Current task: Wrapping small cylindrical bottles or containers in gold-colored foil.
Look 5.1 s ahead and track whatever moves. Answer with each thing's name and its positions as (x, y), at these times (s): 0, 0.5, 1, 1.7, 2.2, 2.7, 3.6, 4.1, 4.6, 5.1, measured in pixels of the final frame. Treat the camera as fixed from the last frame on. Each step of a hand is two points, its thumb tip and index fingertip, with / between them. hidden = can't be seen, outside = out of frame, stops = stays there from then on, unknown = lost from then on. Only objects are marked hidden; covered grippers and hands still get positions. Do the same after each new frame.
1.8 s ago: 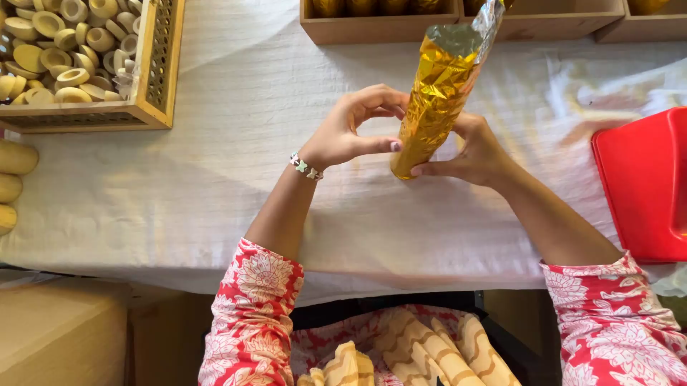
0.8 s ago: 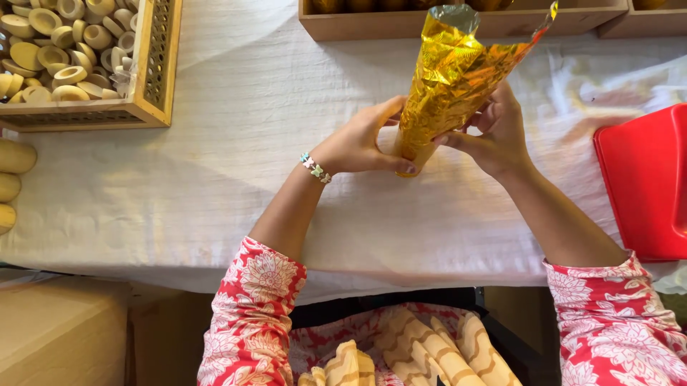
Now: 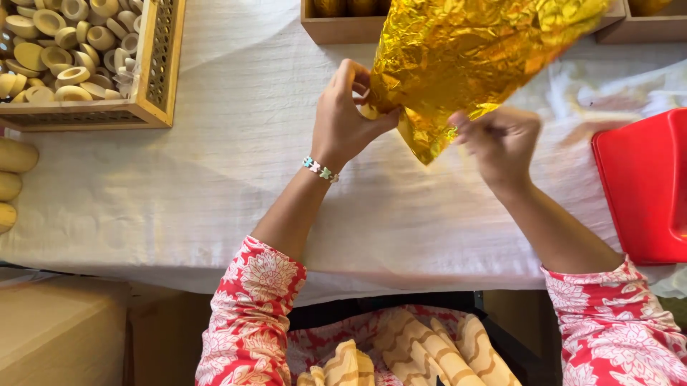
cylinder wrapped in gold foil: (456, 64) (439, 60) (462, 64) (498, 103) (498, 100) (494, 94) (448, 114) (447, 117) (441, 117) (449, 119)
left hand: (401, 110)/(369, 84) (390, 95)/(347, 75) (409, 118)/(375, 88) (427, 156)/(414, 120) (405, 147)/(406, 101) (400, 135)/(402, 99) (384, 142)/(377, 108) (384, 143)/(387, 107) (381, 143)/(387, 118) (379, 140)/(387, 116)
right hand: (456, 119)/(464, 139) (410, 175)/(405, 106) (424, 159)/(420, 95) (436, 139)/(446, 105) (457, 132)/(461, 97) (456, 128)/(455, 90) (475, 93)/(481, 94) (426, 143)/(426, 120) (469, 91)/(476, 63) (505, 89)/(488, 92)

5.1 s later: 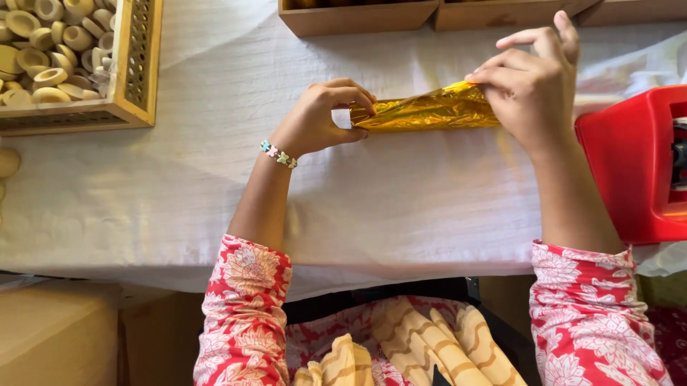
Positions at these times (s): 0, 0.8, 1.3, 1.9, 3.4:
left hand: (365, 135)/(372, 111) (364, 122)/(366, 103) (368, 127)/(369, 103) (375, 126)/(381, 95) (350, 94)/(347, 110)
right hand: (491, 78)/(474, 81) (493, 85)/(483, 93) (411, 136)/(413, 78) (417, 131)/(413, 104) (421, 130)/(417, 105)

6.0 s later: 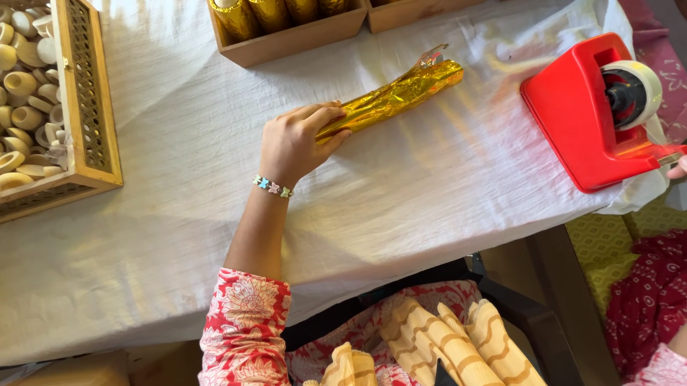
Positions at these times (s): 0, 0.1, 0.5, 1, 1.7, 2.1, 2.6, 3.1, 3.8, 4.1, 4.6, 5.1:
cylinder wrapped in gold foil: (384, 102) (384, 101) (380, 102) (375, 108) (365, 116) (366, 116) (369, 117) (371, 112) stops
left hand: (347, 128)/(340, 114) (346, 128)/(339, 114) (342, 131)/(334, 116) (343, 136)/(335, 122) (331, 131)/(332, 126) (327, 125)/(327, 124) (331, 129)/(329, 127) stops

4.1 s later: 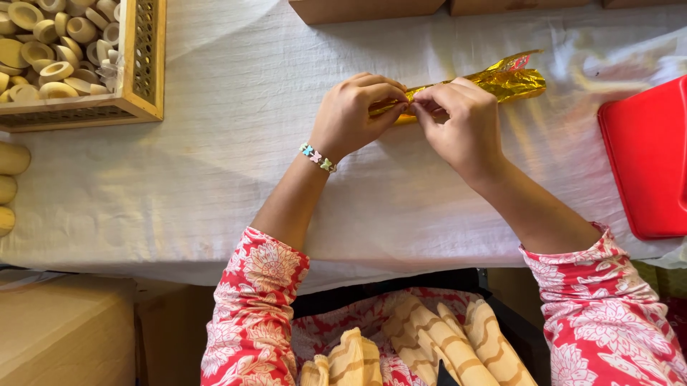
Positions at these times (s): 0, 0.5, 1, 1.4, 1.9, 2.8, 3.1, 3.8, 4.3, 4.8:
cylinder wrapped in gold foil: (449, 98) (449, 100) (452, 99) (447, 99) (444, 92) (416, 69) (413, 69) (407, 83) (398, 90) (401, 106)
left hand: (402, 105)/(400, 99) (406, 107)/(402, 102) (404, 108)/(402, 101) (408, 112)/(403, 100) (403, 125)/(404, 85) (402, 141)/(398, 99) (400, 141)/(403, 80) (393, 116)/(392, 93) (392, 107)/(394, 80) (387, 121)/(382, 106)
right hand: (416, 104)/(420, 97) (429, 91)/(429, 88) (423, 103)/(423, 102) (441, 77)/(447, 80) (479, 60)/(482, 76) (484, 40)/(471, 59) (469, 52)/(459, 66) (416, 103)/(423, 89) (412, 112)/(414, 99) (411, 110)/(419, 94)

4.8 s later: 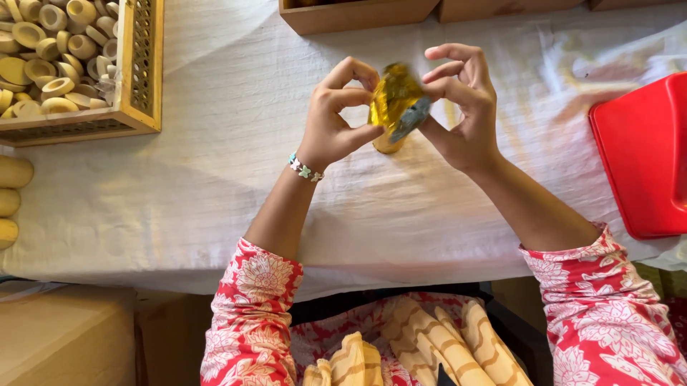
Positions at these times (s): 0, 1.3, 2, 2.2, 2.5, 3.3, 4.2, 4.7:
left hand: (381, 125)/(376, 110) (395, 127)/(390, 92) (388, 119)/(380, 107) (388, 117)/(380, 103) (395, 127)/(377, 109) (390, 155)/(391, 84) (394, 138)/(381, 65) (392, 115)/(389, 96)
right hand: (404, 113)/(412, 98) (404, 121)/(405, 102) (404, 122)/(398, 103) (403, 119)/(399, 101) (407, 115)/(402, 102) (406, 115)/(400, 99) stops

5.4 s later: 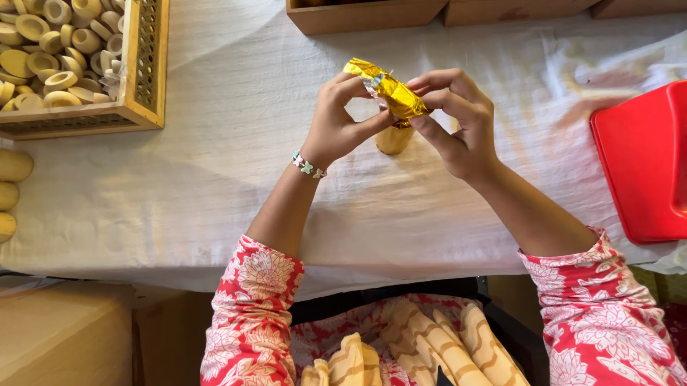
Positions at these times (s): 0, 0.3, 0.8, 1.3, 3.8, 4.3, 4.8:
cylinder wrapped in gold foil: (396, 116) (396, 114) (399, 116) (399, 114) (15, 246) stops
left hand: (393, 113)/(392, 89) (399, 113)/(382, 74) (384, 104)/(385, 90) (409, 137)/(401, 98) unknown
right hand: (412, 115)/(410, 105) (418, 105)/(411, 103) (414, 101)/(410, 101) (412, 107)/(418, 98) (422, 88)/(417, 104) stops

